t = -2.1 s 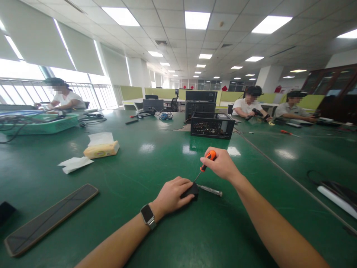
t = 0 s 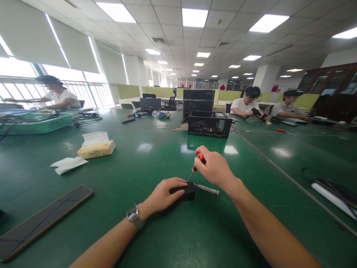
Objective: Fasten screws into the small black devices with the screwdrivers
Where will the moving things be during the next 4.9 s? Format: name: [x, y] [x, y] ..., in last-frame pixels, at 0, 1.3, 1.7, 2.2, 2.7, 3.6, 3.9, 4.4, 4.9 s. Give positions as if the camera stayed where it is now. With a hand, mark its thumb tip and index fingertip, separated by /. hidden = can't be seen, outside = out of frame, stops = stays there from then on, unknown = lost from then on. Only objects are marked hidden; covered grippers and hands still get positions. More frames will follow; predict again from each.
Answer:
orange and black screwdriver: [195, 168] [194, 170] [194, 170] [195, 168] [196, 172] [190, 175] stops
left hand: [184, 192]/[189, 186] [182, 192]/[189, 190] [182, 194]/[189, 189] [181, 191]/[188, 188] [180, 191]/[187, 185] [180, 191]/[187, 186] [180, 189]/[187, 186] [180, 196]/[186, 188] [176, 199]/[179, 198]
right hand: [197, 158]/[196, 156] [195, 158]/[195, 158] [194, 156]/[197, 158] [197, 158]/[198, 158] [197, 159]/[199, 163] [192, 162]/[194, 166] stops

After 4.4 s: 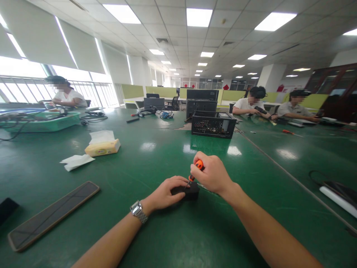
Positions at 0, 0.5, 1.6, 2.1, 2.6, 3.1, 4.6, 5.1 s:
left hand: [184, 194]/[190, 188] [180, 198]/[183, 197] stops
right hand: [194, 165]/[195, 168] [195, 164]/[197, 167] [192, 171]/[194, 169] [191, 172]/[192, 170] [189, 165]/[193, 165] [187, 166]/[190, 163] stops

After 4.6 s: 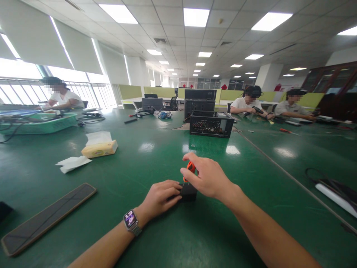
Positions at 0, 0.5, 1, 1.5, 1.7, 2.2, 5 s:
right hand: [185, 169]/[184, 163] [189, 169]/[186, 165] [184, 169]/[183, 164] [185, 173]/[183, 167] [181, 170]/[185, 168] [191, 169]/[189, 162] [190, 157]/[188, 134]

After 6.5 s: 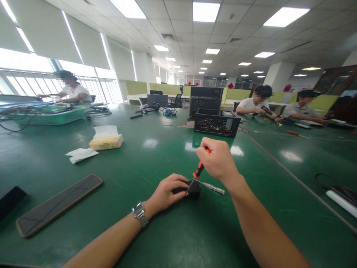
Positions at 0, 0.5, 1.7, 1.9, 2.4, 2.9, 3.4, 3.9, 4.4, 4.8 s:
orange and black screwdriver: hidden [217, 177] [211, 192] [211, 192] [211, 192] [211, 192] [211, 192] [211, 192] [211, 192] [228, 188]
slim clear-handled screwdriver: [213, 188] [213, 188] hidden hidden [212, 189] [195, 175] [201, 176] [210, 162] [198, 174] [233, 163]
right hand: [198, 150]/[201, 159] [201, 160]/[207, 159] [185, 174]/[188, 162] [186, 173]/[194, 165] [194, 176]/[196, 178] [188, 158]/[189, 160] [194, 159]/[189, 161] [204, 165]/[211, 165] [195, 178]/[199, 174] [227, 164]/[234, 162]

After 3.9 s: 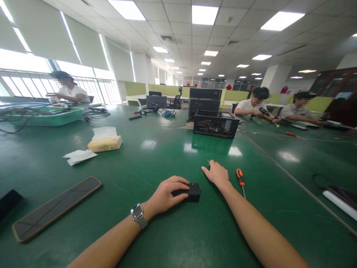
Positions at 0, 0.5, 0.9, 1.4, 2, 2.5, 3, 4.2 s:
orange and black screwdriver: [242, 182] [242, 182] [240, 184] [240, 186] [220, 199] stops
slim clear-handled screwdriver: [210, 164] [198, 176] [233, 164] [237, 166] [211, 171] [219, 177] [210, 171] [217, 183]
left hand: [187, 195]/[190, 190] [187, 197]/[190, 191] [187, 197]/[190, 191] [187, 197]/[190, 191] [193, 202]/[202, 193] [192, 200]/[202, 193] [194, 201]/[201, 193] [193, 192]/[193, 192]
right hand: [204, 166]/[210, 167] [195, 180]/[198, 175] [227, 166]/[233, 163] [235, 174]/[235, 174] [208, 172]/[207, 175] [222, 180]/[223, 177] [217, 168]/[215, 171] [204, 185]/[207, 186]

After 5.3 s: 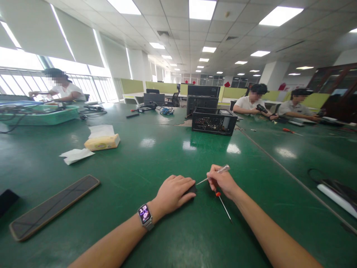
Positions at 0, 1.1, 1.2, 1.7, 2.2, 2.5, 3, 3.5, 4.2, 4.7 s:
slim clear-handled screwdriver: [216, 173] [216, 173] [216, 173] [217, 176] [221, 175] [219, 176] [219, 176] [219, 177] [210, 186] [220, 177]
right hand: [207, 173]/[213, 178] [205, 171]/[211, 177] [205, 171]/[211, 177] [205, 175]/[209, 180] [209, 172]/[213, 180] [207, 173]/[213, 181] [206, 174]/[212, 182] [205, 177]/[211, 182] [200, 187]/[202, 187] [208, 176]/[212, 182]

